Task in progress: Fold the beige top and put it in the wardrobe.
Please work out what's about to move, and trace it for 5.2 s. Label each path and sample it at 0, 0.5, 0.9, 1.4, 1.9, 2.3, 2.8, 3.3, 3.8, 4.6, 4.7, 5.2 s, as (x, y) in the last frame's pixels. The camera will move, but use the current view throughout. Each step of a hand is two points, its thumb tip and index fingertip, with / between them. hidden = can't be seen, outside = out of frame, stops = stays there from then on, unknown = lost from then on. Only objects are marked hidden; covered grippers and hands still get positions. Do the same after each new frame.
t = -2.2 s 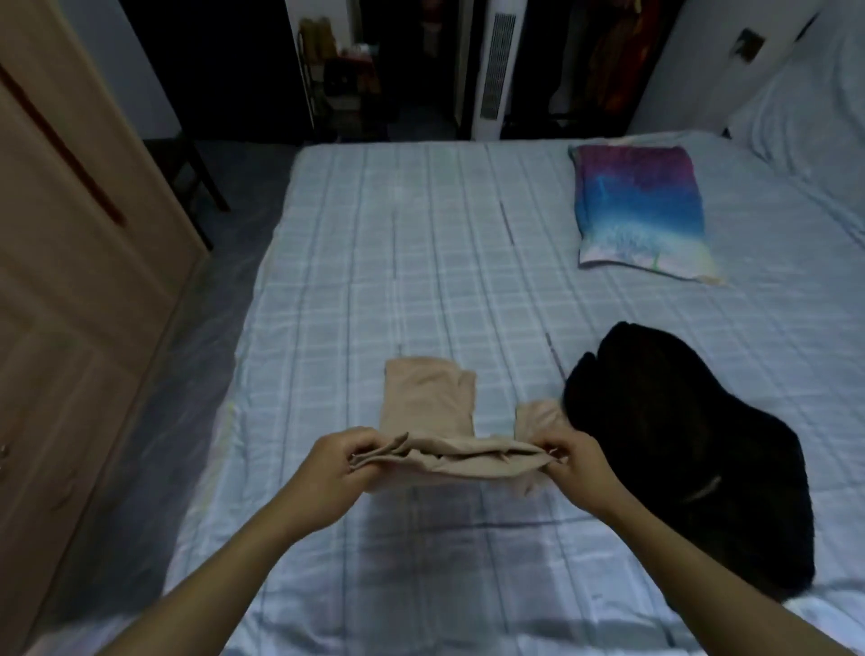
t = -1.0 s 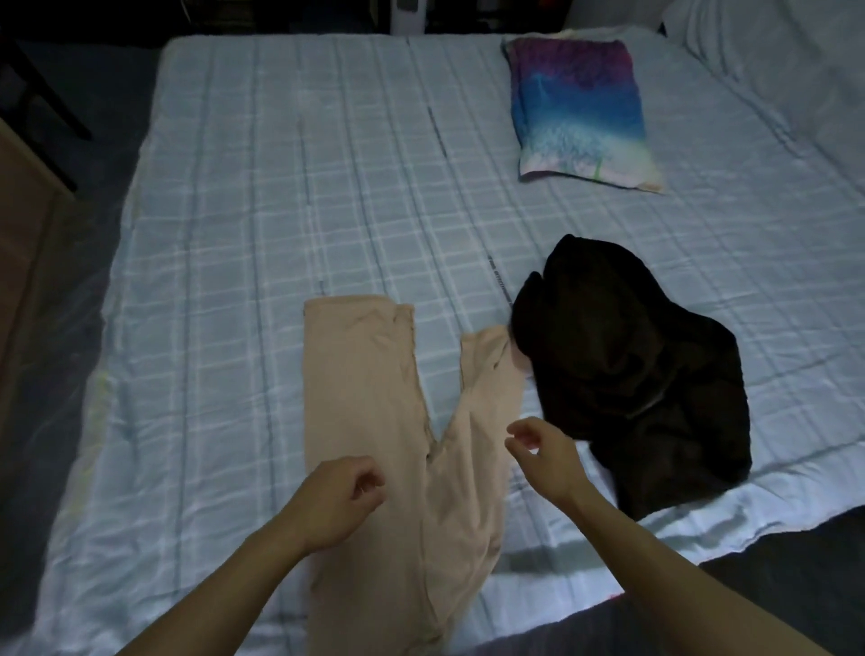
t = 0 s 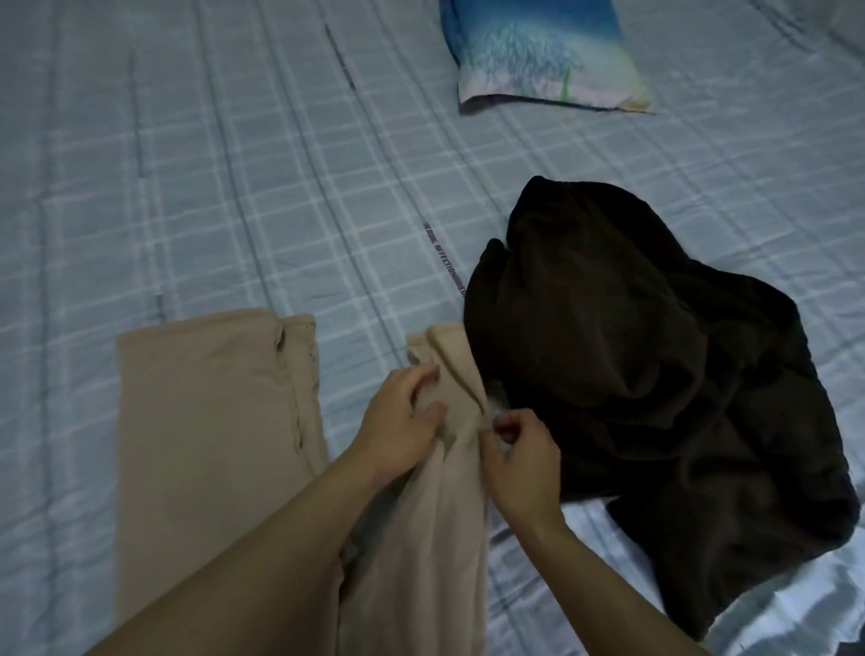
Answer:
beige top: (291, 494) (285, 490) (306, 575) (259, 544) (279, 557) (279, 557) (279, 557) (279, 557) (251, 591) (222, 491) (220, 468) (152, 460)
left hand: (441, 400)/(439, 367) (445, 402)/(434, 378) (400, 377)/(380, 364) (171, 344)/(169, 354) (213, 507)/(233, 444) (185, 470)/(164, 411) outside outside outside (88, 433)/(101, 414) (86, 373)/(95, 363) (192, 412)/(200, 371)
right hand: (481, 427)/(493, 422) (450, 417)/(456, 410) (371, 436)/(357, 416) (203, 468)/(219, 426) (227, 627)/(247, 545) (232, 655)/(261, 558) outside outside outside (218, 392)/(196, 370) (210, 336)/(193, 314) (198, 422)/(220, 366)

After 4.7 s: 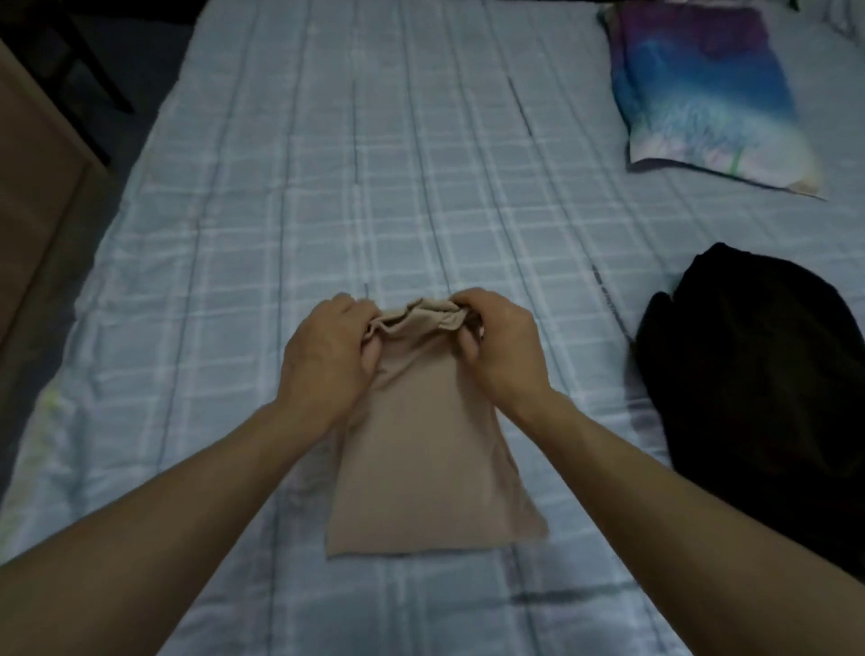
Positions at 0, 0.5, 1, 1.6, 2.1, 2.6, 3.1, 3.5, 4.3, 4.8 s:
beige top: (426, 440) (407, 417) (407, 417) (407, 448) (376, 625) (405, 506) (411, 487) stops
left hand: (370, 336)/(373, 330) (404, 386)/(399, 353) (405, 463)/(404, 420) (355, 530)/(371, 523) outside (342, 461)/(350, 450) (395, 482)/(399, 450) (394, 489)/(398, 449) (394, 512)/(372, 450) (397, 516)/(388, 451)
right hand: (461, 328)/(451, 307) (408, 397)/(418, 353) (420, 448)/(426, 394) (463, 536)/(446, 494) outside (467, 457)/(455, 438) (424, 469)/(421, 420) (425, 472)/(427, 420) (425, 513)/(434, 449) (421, 515)/(431, 449)

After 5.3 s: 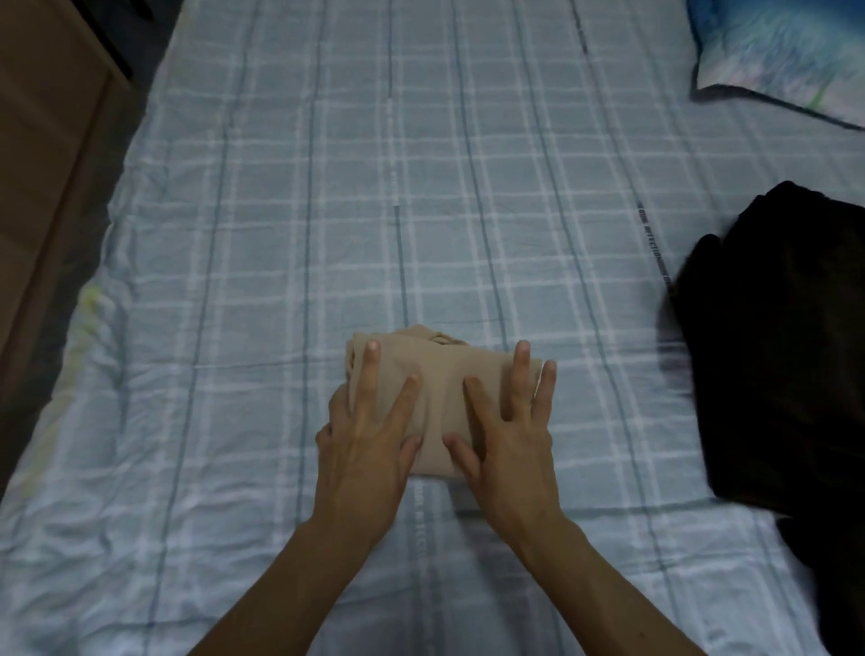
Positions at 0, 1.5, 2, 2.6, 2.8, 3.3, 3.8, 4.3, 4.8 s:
beige top: (442, 403) (435, 402) outside hidden hidden hidden hidden hidden hidden
left hand: (416, 442)/(415, 376) (395, 480)/(426, 405) outside unknown
right hand: (448, 439)/(468, 380) (468, 458)/(442, 404) outside unknown

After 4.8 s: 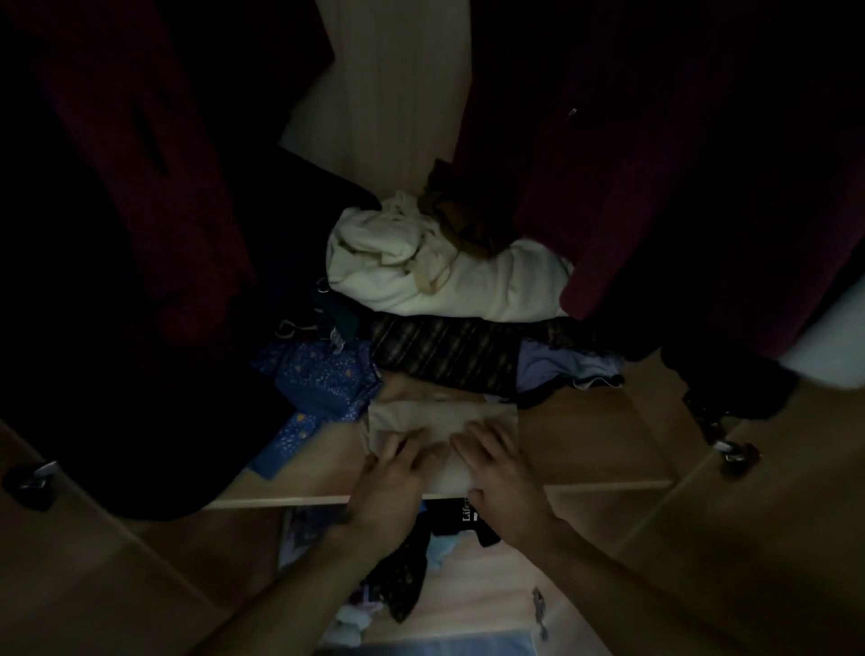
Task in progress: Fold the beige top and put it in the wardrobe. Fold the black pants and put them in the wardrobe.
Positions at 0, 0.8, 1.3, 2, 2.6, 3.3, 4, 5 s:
beige top: (441, 440) (441, 439) (441, 412) (439, 418) (439, 418) (439, 418) hidden hidden
left hand: (406, 519)/(438, 452) (430, 484)/(438, 449) (437, 440)/(440, 406) (408, 464)/(416, 439) outside/(474, 651) outside unknown
right hand: (481, 492)/(455, 443) (448, 482)/(453, 436) (450, 453)/(452, 413) (462, 477)/(467, 443) outside/(550, 654) unknown

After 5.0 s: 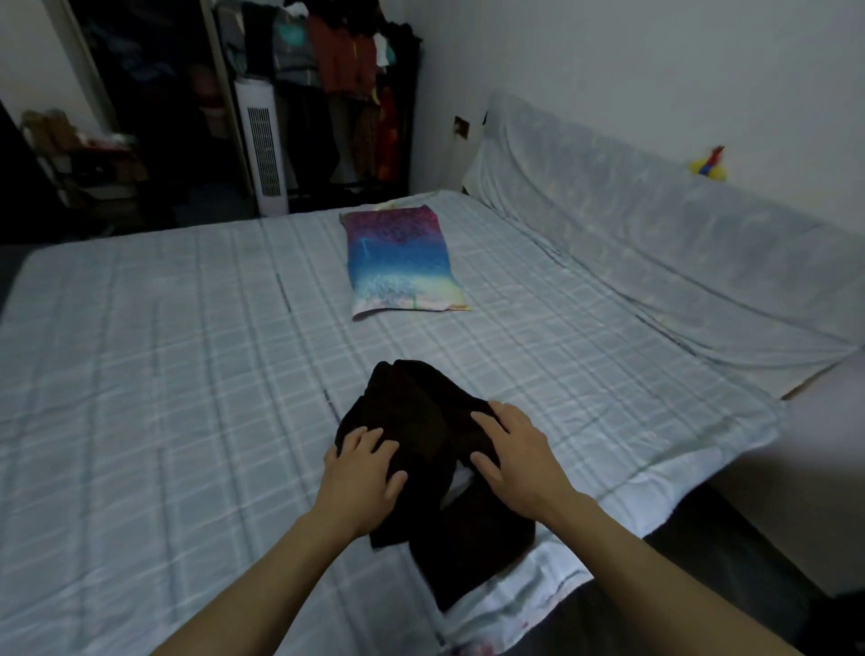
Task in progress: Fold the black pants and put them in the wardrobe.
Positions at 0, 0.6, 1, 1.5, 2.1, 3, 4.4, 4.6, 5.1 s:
black pants: (435, 473) (435, 473) (435, 473) (435, 473) (418, 447) (422, 325) (417, 304) (425, 301) (439, 286)
left hand: (405, 467)/(397, 437) (420, 390)/(408, 382) (416, 355)/(405, 346) (395, 368)/(383, 360) (385, 378)/(377, 363) (377, 279)/(381, 249) (361, 249)/(371, 230) (399, 275)/(388, 249) (368, 303)/(339, 225)
right hand: (472, 451)/(475, 413) (464, 365)/(459, 338) (443, 344)/(437, 322) (417, 358)/(412, 341) (421, 366)/(412, 361) (434, 257)/(427, 238) (413, 222)/(417, 220) (428, 209)/(427, 201) (471, 159)/(467, 148)

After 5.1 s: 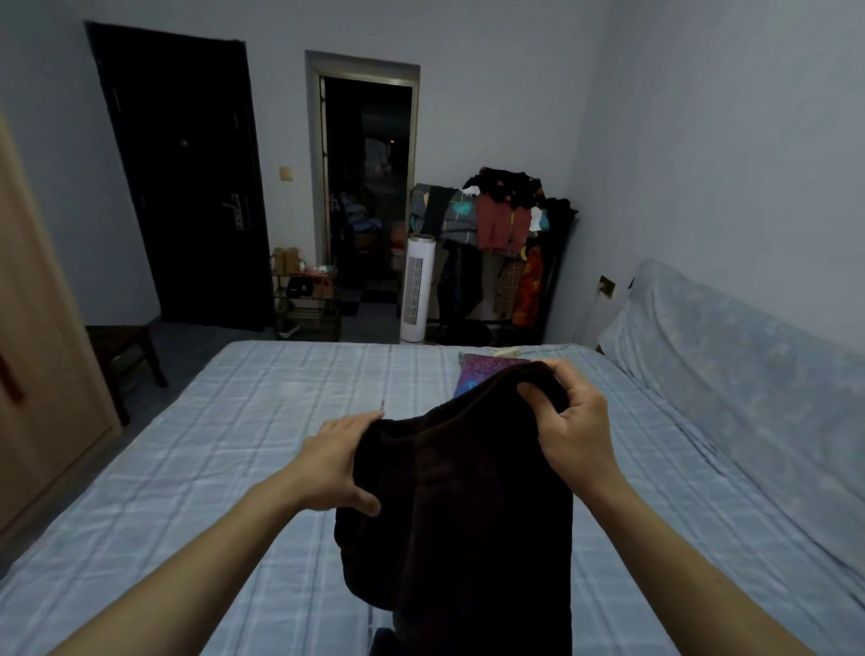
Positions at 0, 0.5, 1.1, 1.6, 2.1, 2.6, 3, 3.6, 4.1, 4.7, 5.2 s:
black pants: (462, 521) (459, 476) (441, 271) (436, 289) (433, 395) (429, 430) (443, 441) (461, 430) (477, 421) (483, 444) (484, 451)
left hand: (379, 512)/(384, 411) (354, 370)/(355, 360) (328, 116)/(329, 90) (318, 130)/(317, 112) (390, 289)/(383, 286) (433, 297)/(429, 300) (452, 328)/(454, 312) (427, 383)/(432, 311) (446, 390)/(478, 303) (433, 438)/(500, 332) (438, 457)/(482, 363)
right hand: (523, 382)/(518, 372) (573, 343)/(568, 334) (600, 153)/(605, 137) (581, 157)/(584, 146) (486, 278)/(498, 285) (440, 310)/(443, 298) (454, 345)/(458, 324) (484, 333)/(481, 314) (507, 331)/(507, 310) (508, 346)/(505, 323) (506, 357)/(505, 337)

